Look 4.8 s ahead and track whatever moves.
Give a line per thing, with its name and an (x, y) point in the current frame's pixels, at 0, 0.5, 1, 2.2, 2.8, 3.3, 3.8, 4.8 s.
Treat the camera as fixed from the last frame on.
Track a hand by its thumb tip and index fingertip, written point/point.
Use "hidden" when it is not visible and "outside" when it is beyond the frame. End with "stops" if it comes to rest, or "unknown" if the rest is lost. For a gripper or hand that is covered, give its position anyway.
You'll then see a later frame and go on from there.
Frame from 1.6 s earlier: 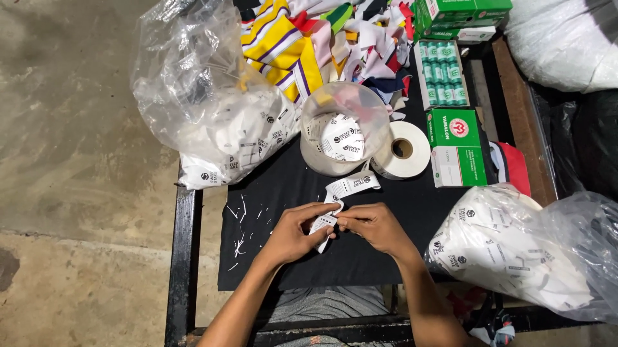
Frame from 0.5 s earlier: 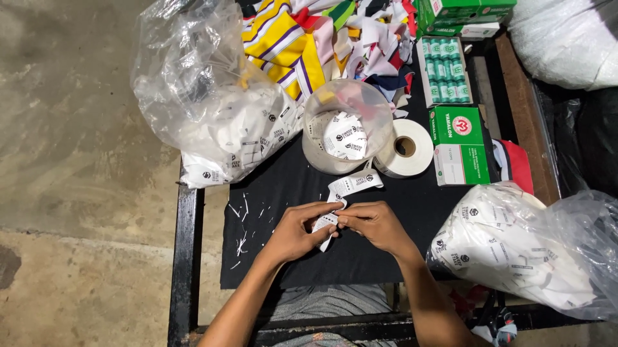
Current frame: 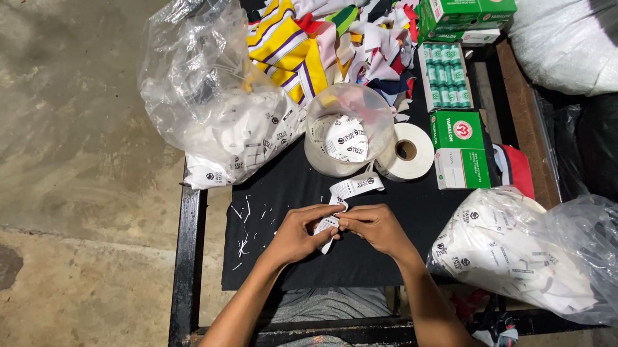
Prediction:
red and green thread snips: hidden hidden hidden hidden (367, 211) (355, 227) stops
small white printed label: (326, 228) (327, 229) (327, 228) (326, 229) (322, 220) (320, 211) (327, 198) (344, 120)
left hand: (335, 233)/(344, 209) (335, 233)/(345, 209) (335, 233)/(345, 210) (335, 234)/(345, 207) (329, 227)/(329, 185) (327, 214)/(327, 192) (312, 200)/(302, 175) (316, 201)/(319, 188)
right hand: (343, 221)/(335, 216) (342, 221)/(334, 216) (342, 221)/(334, 217) (340, 222)/(332, 218) (351, 216)/(347, 200) (336, 226)/(335, 219) (346, 209)/(342, 205) (357, 123)/(347, 119)

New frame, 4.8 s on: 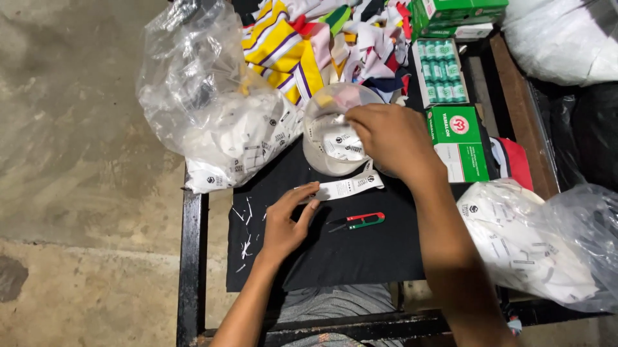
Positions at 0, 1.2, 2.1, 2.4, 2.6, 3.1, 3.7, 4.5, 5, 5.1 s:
red and green thread snips: (359, 222) (379, 222) (376, 213) (366, 217) (363, 217) (375, 207) (371, 216) hidden hidden hidden
white printed label strip: (344, 188) (331, 196) (335, 199) (328, 201) (329, 200) (344, 206) (344, 213) (337, 206) stops
left hand: (317, 200)/(319, 187) (308, 207)/(302, 195) (322, 219)/(321, 203) (321, 223)/(323, 211) (326, 220)/(327, 211) (332, 226)/(329, 225) (340, 224)/(335, 211) (342, 218)/(338, 200) (339, 215)/(334, 196) (339, 215)/(334, 196)
right hand: (355, 122)/(345, 119) (366, 228)/(369, 226) (363, 211)/(353, 207) (352, 218)/(344, 207) (344, 222)/(342, 215) (348, 208)/(350, 207) (347, 214)/(350, 208) (363, 219)/(346, 216) (356, 224)/(345, 228) (355, 224)/(344, 227)

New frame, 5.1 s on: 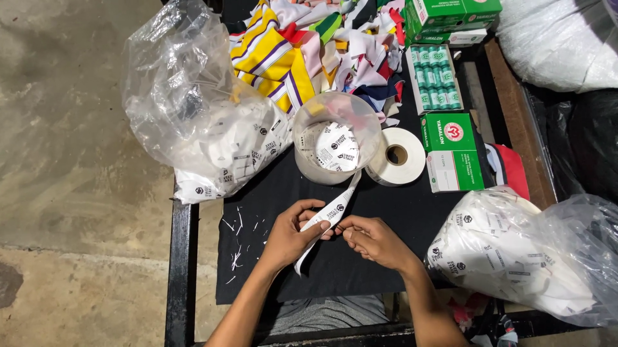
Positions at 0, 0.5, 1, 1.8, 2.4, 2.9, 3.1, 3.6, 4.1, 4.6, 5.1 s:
right hand: (346, 233)/(336, 236) (343, 230)/(331, 234) (343, 230)/(329, 225) stops

